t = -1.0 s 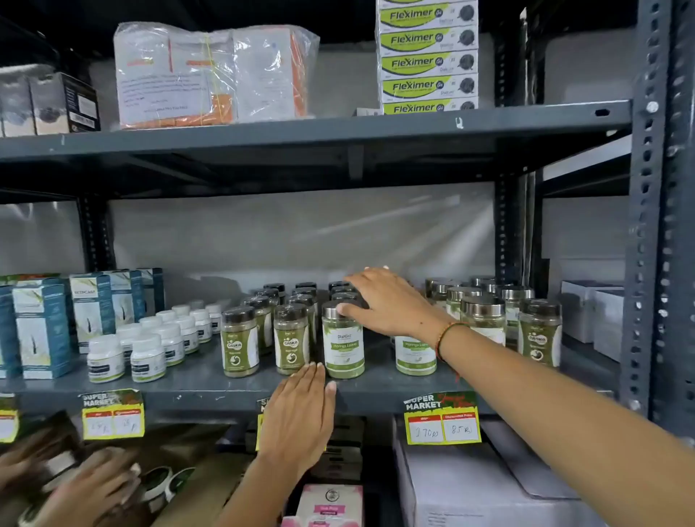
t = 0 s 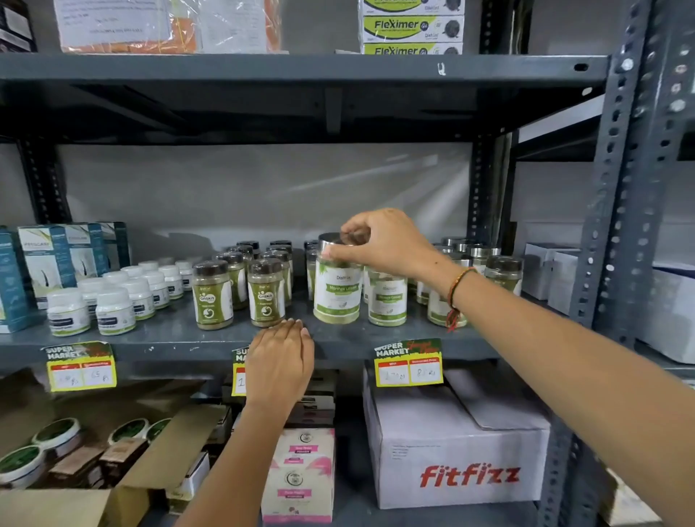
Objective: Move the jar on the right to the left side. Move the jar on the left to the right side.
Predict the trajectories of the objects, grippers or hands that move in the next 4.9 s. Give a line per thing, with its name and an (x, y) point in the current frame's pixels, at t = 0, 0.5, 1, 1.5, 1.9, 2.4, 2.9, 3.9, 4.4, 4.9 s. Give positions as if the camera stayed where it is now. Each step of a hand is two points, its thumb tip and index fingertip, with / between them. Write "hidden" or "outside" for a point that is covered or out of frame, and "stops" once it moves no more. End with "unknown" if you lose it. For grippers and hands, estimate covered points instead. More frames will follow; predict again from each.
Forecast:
silver-lidded jar with white and green label: (338, 281) (502, 283) (540, 297) stops
dark-lidded jar with olive green label: (504, 277) (504, 277) (504, 277) (504, 277) (504, 277) (495, 286) (458, 189) (320, 291) stops
right hand: (320, 249)/(348, 244) (476, 244)/(499, 242) (512, 262)/(544, 252) (513, 263)/(550, 261) (489, 253)/(494, 233) (477, 273)/(484, 253) (438, 189)/(449, 152) (304, 275)/(305, 251) (322, 253)/(325, 223) (489, 246)/(505, 235)

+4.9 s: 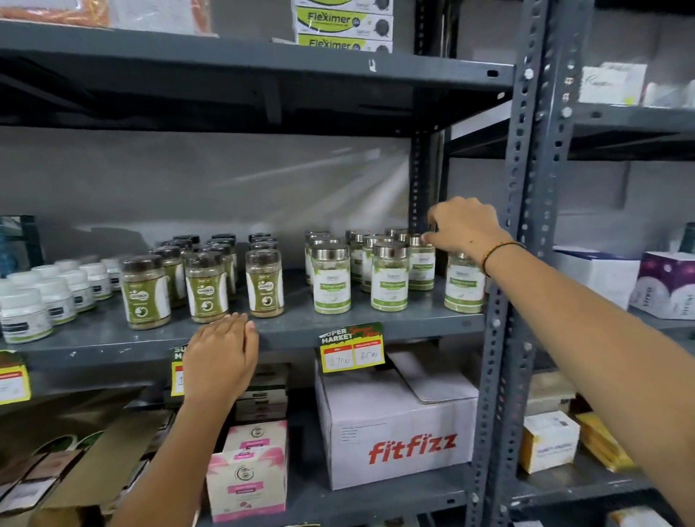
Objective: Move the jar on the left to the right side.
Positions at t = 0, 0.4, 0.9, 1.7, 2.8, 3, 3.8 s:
silver-lidded jar with white and green label: (465, 281) (465, 280) (446, 275) (443, 273) (432, 265) stops
right hand: (423, 234)/(437, 224) (441, 248)/(466, 234) (424, 253)/(450, 249) (404, 235)/(418, 223) (342, 229)/(353, 206) (284, 242)/(289, 216) (255, 271)/(257, 243)

